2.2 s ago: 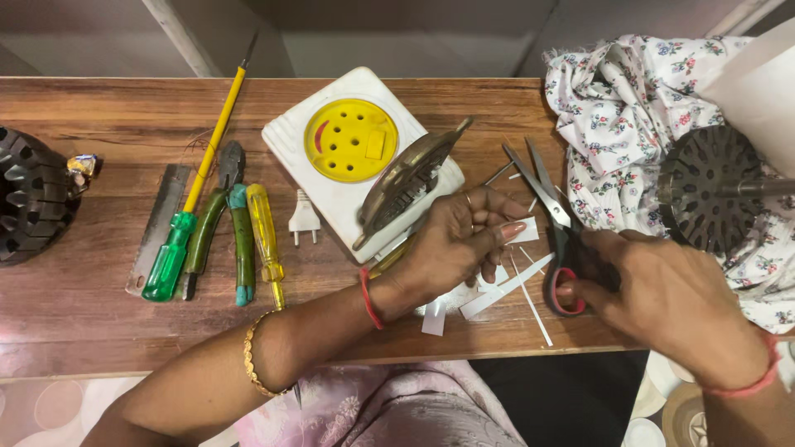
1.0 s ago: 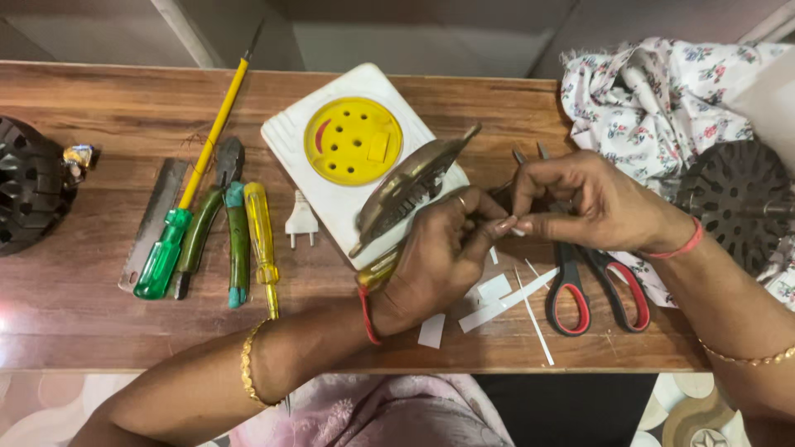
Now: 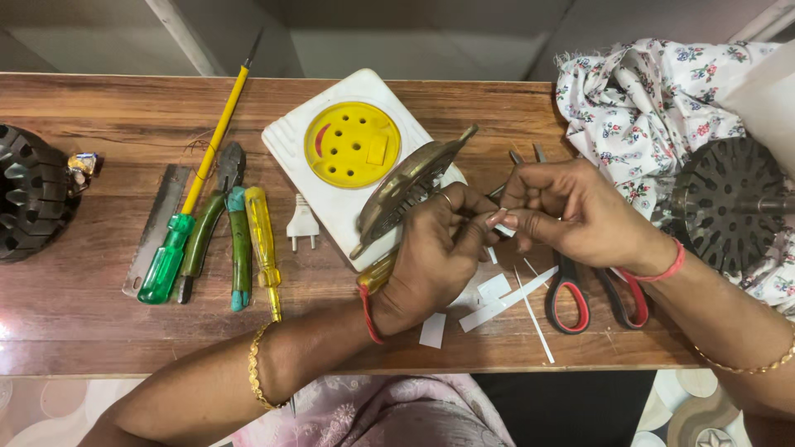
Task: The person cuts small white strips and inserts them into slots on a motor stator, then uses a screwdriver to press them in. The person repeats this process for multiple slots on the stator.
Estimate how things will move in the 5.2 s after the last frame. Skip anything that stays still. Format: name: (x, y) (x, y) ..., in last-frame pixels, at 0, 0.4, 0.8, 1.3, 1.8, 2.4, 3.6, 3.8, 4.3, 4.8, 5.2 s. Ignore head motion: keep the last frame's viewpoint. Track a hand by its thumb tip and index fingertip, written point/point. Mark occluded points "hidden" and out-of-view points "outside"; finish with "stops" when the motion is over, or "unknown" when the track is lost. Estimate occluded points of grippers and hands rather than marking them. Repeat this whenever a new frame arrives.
small folded white paper piece: (504, 228) (510, 224) (515, 230) (511, 238) (510, 244) (513, 218) (510, 233) (507, 232) (510, 238) (518, 235) (520, 226)
left hand: (493, 219)/(497, 219) (498, 215)/(505, 216) (501, 227)/(509, 224) (501, 227)/(503, 233) (499, 232)/(499, 235) (501, 222)/(506, 219) (512, 243)/(504, 242) (509, 240)/(504, 240) (516, 251)/(505, 253) (516, 244)/(511, 246) (510, 235)/(506, 235)
right hand: (507, 221)/(506, 223) (516, 222)/(513, 224) (526, 221)/(519, 224) (517, 229)/(514, 234) (520, 235)/(513, 240) (520, 229)/(513, 221) (531, 231)/(523, 228) (523, 231)/(520, 232) (526, 237)/(520, 241) (532, 235)/(522, 236) (538, 232)/(523, 227)

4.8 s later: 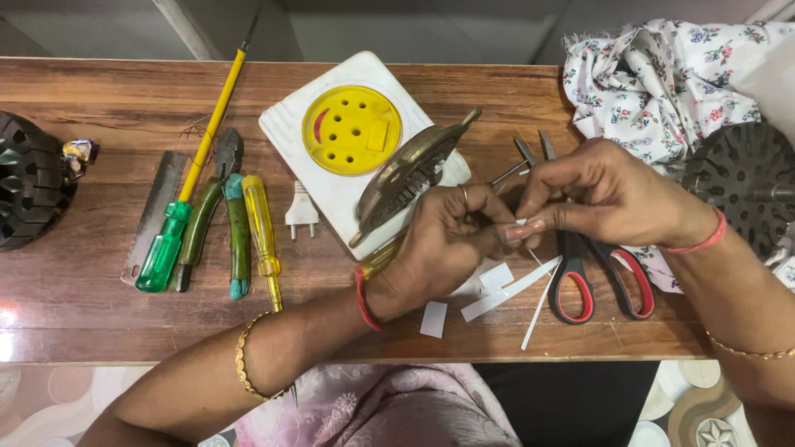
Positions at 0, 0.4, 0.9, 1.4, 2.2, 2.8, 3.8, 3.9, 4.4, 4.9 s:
small folded white paper piece: (520, 222) (523, 213) (517, 214) (509, 216) (515, 224) (515, 204) (505, 215) (503, 216) (492, 211) (506, 215)
left hand: (518, 232)/(514, 234) (512, 222)/(509, 222) (505, 210)/(510, 211) (504, 223)/(505, 223) (482, 235)/(496, 221) (510, 224)/(512, 205) (482, 208)/(499, 203) (482, 208)/(497, 205) (502, 213)/(493, 209) (508, 210)/(504, 207)
right hand: (535, 223)/(524, 224) (541, 220)/(526, 214) (532, 212)/(522, 213) (526, 219)/(519, 224) (530, 234)/(524, 231) (534, 199)/(520, 186) (530, 223)/(521, 216) (524, 224)/(520, 215) (506, 223)/(515, 224) (516, 225)/(526, 217)

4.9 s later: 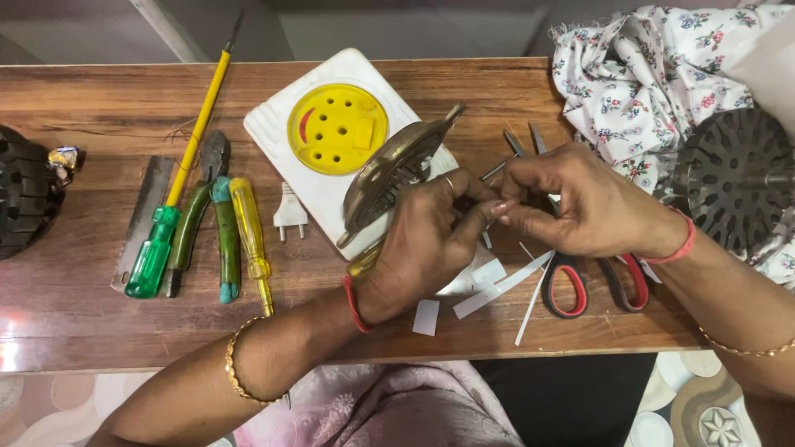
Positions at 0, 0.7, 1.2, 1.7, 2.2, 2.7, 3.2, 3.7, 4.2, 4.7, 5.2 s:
scissors with red and black handles: (566, 230) (566, 230) (566, 230) (566, 230) (568, 216) (602, 206) (620, 236) (672, 249) (636, 234) (635, 237) (634, 243)
small folded white paper piece: (496, 211) (482, 215) (488, 224) (498, 236) (497, 233) (495, 230) (494, 223) stops
left hand: (498, 205)/(494, 203) (483, 197)/(476, 197) (473, 212)/(472, 205) (499, 231)/(496, 226) (482, 229)/(500, 208) (487, 291)/(478, 267) (483, 277)/(483, 263) (478, 284)/(479, 268) (473, 282)/(462, 275) (478, 281)/(460, 281) (484, 280)/(468, 280)
right hand: (506, 221)/(517, 212) (498, 213)/(508, 216) (504, 223)/(518, 226) (530, 220)/(527, 219) (543, 184)/(559, 157) (571, 161)/(562, 135) (549, 189)/(548, 208) (569, 224)/(560, 199) (550, 234)/(536, 221) (552, 239)/(531, 222) (552, 242)/(535, 230)

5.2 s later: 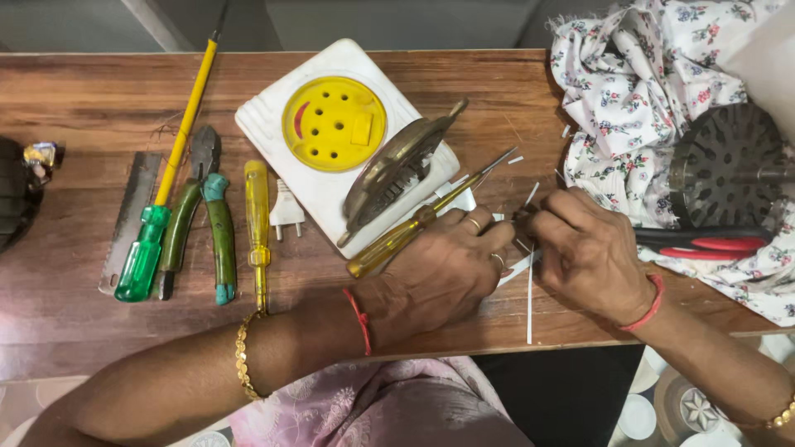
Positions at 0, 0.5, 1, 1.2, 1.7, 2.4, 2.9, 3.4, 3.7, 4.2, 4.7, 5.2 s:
left hand: (485, 276)/(468, 276) (485, 280)/(468, 277) (491, 281)/(478, 276) (489, 276)/(475, 272) (483, 254)/(511, 198) (474, 258)/(485, 184) (472, 256)/(481, 184) (461, 255)/(483, 188) (463, 248)/(483, 198) (469, 248)/(491, 207) (472, 237)/(491, 196) (470, 238)/(484, 207)
right hand: (551, 236)/(535, 225) (545, 238)/(528, 222) (546, 225)/(529, 208) (546, 236)/(533, 218) (548, 242)/(536, 228) (551, 246)/(536, 236) (550, 240)/(529, 226) (550, 241)/(525, 220) (553, 243)/(523, 220) (554, 245)/(536, 229) (550, 246)/(520, 219) (551, 250)/(527, 229)

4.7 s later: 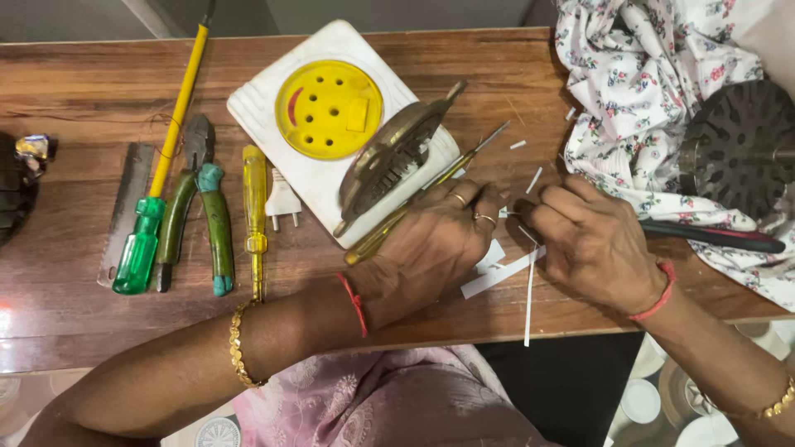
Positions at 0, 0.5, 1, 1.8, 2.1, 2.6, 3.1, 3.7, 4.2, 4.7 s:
scissors with red and black handles: (643, 225) (645, 230) (665, 203) (630, 186) (636, 191) (624, 195) stops
small folded white paper piece: (503, 212) (503, 215) (502, 213) (499, 210) (485, 194) (495, 189) (493, 189) (491, 197) stops
left hand: (473, 226)/(492, 183) (470, 227)/(485, 195) (463, 238)/(515, 169) (479, 221)/(494, 176) (491, 208)/(495, 168) (477, 196)/(497, 168) (480, 202)/(488, 184) (479, 203)/(486, 197) (489, 210)/(485, 200) (483, 201)/(481, 196)
right hand: (554, 234)/(522, 207) (554, 238)/(529, 217) (568, 156)/(562, 146) (513, 228)/(519, 206) (513, 197)/(522, 181) (501, 197)/(529, 179) (505, 202)/(505, 167) (503, 206)/(499, 174) (509, 200)/(512, 185) (502, 227)/(498, 194)

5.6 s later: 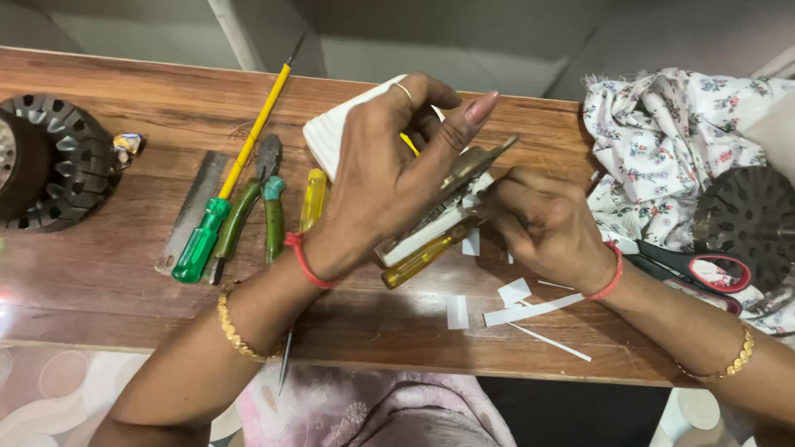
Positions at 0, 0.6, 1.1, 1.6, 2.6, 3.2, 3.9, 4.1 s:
left hand: (487, 108)/(460, 116) (487, 145)/(455, 164) (491, 132)/(456, 160) (487, 131)/(448, 165) (490, 133)/(453, 166) (479, 125)/(445, 165) (484, 134)/(457, 168) (486, 135)/(459, 167)
right hand: (498, 216)/(492, 207) (487, 206)/(489, 197) (487, 203)/(492, 196) (489, 207)/(481, 198) (487, 211)/(471, 201) (481, 198)/(486, 196) (482, 201)/(482, 183) (488, 197)/(484, 177)

